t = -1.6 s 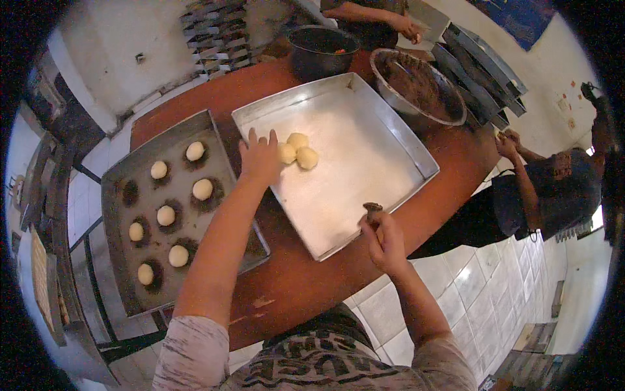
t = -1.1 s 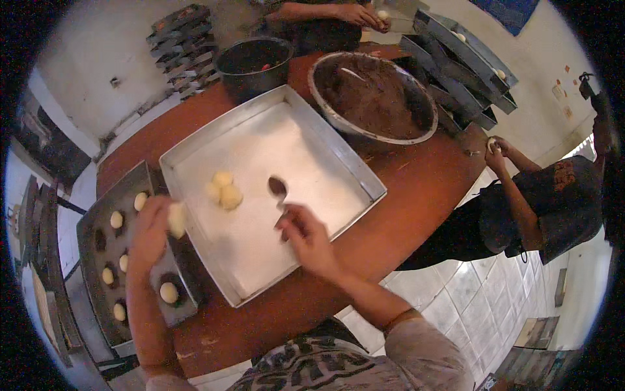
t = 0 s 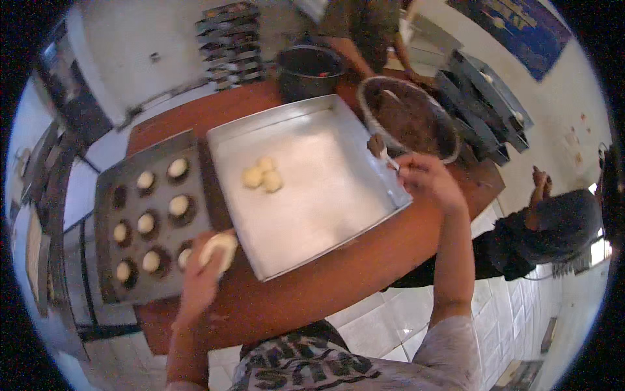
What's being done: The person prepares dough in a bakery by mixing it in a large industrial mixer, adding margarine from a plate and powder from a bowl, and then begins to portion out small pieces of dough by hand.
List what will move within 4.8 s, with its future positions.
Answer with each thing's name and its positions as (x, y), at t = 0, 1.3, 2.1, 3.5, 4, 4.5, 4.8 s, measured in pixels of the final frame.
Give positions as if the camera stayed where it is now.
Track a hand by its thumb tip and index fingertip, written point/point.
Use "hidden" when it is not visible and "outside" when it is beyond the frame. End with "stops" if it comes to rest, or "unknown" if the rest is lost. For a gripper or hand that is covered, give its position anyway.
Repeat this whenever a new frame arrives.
filled dough ball: (219, 252) (219, 344) (274, 366) (104, 253) (109, 197) (126, 192) (118, 190)
small metal spoon: (385, 156) (265, 331) (227, 305) stops
left hand: (221, 252)/(225, 237) (234, 351)/(221, 313) (260, 336)/(277, 328) (127, 247)/(119, 239) (92, 214)/(88, 198) (130, 210)/(128, 185) (158, 177)/(158, 157)
right hand: (401, 172)/(393, 167) (240, 336)/(233, 316) (284, 350)/(284, 343) (120, 256)/(118, 246) (117, 197)/(115, 175) (163, 280)/(153, 256) (170, 291)/(164, 264)

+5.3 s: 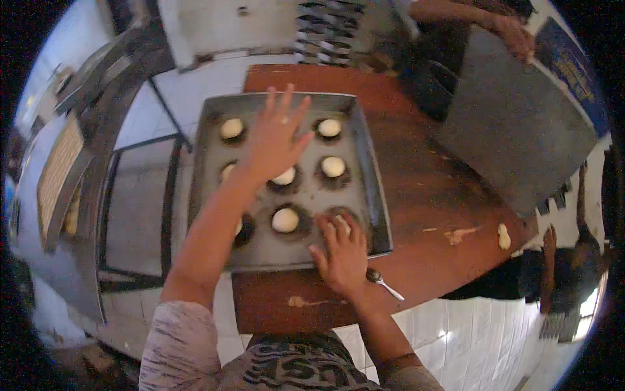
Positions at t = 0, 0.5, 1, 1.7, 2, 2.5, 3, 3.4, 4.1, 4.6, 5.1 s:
metal tray full of dough balls: (61, 178) (61, 178) (59, 183) (61, 228) (59, 229) (61, 215) (53, 203) (58, 209) (24, 209) (24, 209) hidden
left hand: (304, 135)/(301, 103) (72, 245)/(59, 240) (60, 219)/(58, 217) (52, 294)/(58, 292) (43, 268)/(51, 261) (37, 241)/(41, 230) (28, 227)/(33, 214) (36, 230)/(39, 216) unknown
right hand: (314, 248)/(322, 217) (333, 230)/(345, 202) (121, 216)/(114, 183) (67, 242)/(75, 204) (56, 247)/(56, 203) (72, 294)/(78, 252) (75, 279)/(90, 243) (79, 273)/(89, 255) unknown

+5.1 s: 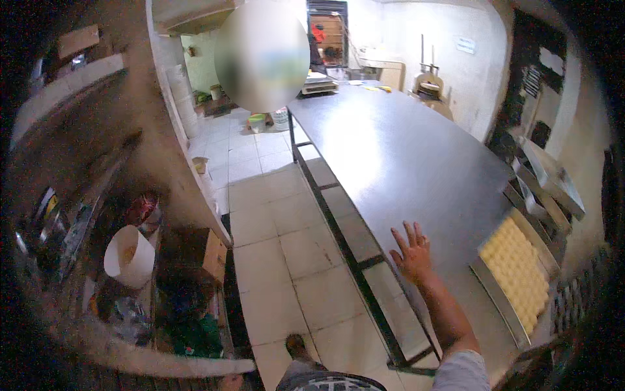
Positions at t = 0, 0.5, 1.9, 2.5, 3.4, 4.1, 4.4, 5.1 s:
left hand: (250, 378)/(245, 376) (238, 206)/(237, 205) (245, 103)/(244, 105) (305, 78)/(307, 79) (335, 69)/(336, 68) (338, 71)/(338, 72) (343, 69)/(344, 69) (363, 49)/(366, 48)
right hand: (395, 250)/(398, 228) (329, 167)/(334, 160) (301, 78)/(308, 77) (317, 74)/(322, 73) (347, 68)/(351, 68) (357, 85)/(359, 87) (357, 84)/(359, 85) (363, 84)/(368, 85)

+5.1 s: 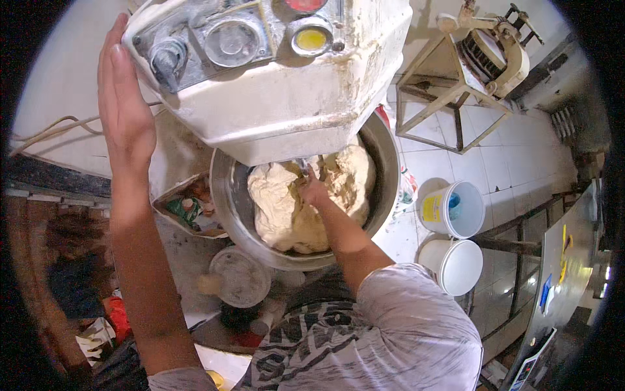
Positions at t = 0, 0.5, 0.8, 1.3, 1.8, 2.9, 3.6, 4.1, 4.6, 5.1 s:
left hand: (121, 48)/(129, 16) (130, 22)/(142, 15) (132, 23)/(134, 22) (146, 19)/(143, 16) (146, 25)/(136, 15) (135, 27)/(139, 9) (125, 29)/(135, 11) (131, 26)/(134, 14) (130, 26)/(137, 18) (129, 27)/(140, 13)
right hand: (301, 186)/(307, 162) (304, 211)/(311, 203) (316, 196)/(320, 191) (344, 228)/(347, 224) (334, 227)/(337, 221) (343, 198)/(348, 197) (302, 226)/(307, 218) (306, 226)/(318, 212) (333, 211)/(339, 204) (315, 218)/(319, 215)

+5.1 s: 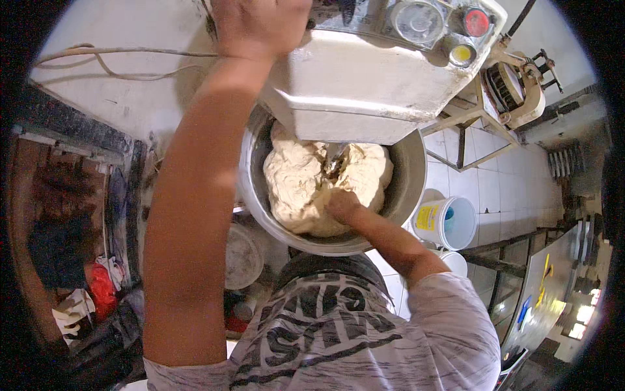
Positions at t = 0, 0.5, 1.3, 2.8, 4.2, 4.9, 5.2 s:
round white plastic lid used as a plate: hidden hidden hidden outside (436, 213) (418, 221) (330, 240)
pile of yellow margarine: hidden hidden hidden outside (390, 169) (385, 203) (328, 149)
left hand: outside outside outside (433, 89)/(446, 68) (259, 221)/(261, 196) (350, 201)/(346, 165) (276, 277)/(257, 233)
right hand: (331, 206)/(334, 205) (305, 207)/(309, 206) (371, 186)/(376, 184) outside (439, 231)/(466, 217) (464, 224)/(457, 188) (407, 165)/(400, 137)

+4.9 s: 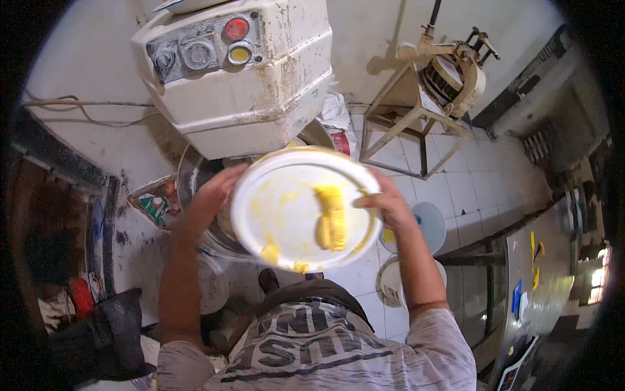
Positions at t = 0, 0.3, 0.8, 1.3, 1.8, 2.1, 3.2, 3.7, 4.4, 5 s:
round white plastic lid used as a plate: (306, 209) (234, 236) (170, 243) (160, 224) (167, 218) (166, 227) (134, 222) (143, 256) (154, 246) (167, 234)
pile of yellow margarine: (330, 217) (270, 175) stops
left hand: (230, 195)/(237, 171) (184, 261)/(176, 229) (142, 278)/(131, 260) (159, 259)/(135, 240) (172, 260)/(145, 242) (167, 267)/(139, 258) (142, 265)/(117, 265) (129, 296)/(111, 287) (134, 283)/(133, 271) (140, 269)/(139, 251)
right hand: (362, 205)/(352, 173) (302, 165)/(301, 144) (286, 219)/(257, 189) (181, 243)/(154, 197) (221, 220)/(207, 184) (283, 202)/(267, 177) (217, 268)/(195, 248) (262, 195)/(272, 171) (252, 192)/(250, 174) (259, 214)/(219, 207)

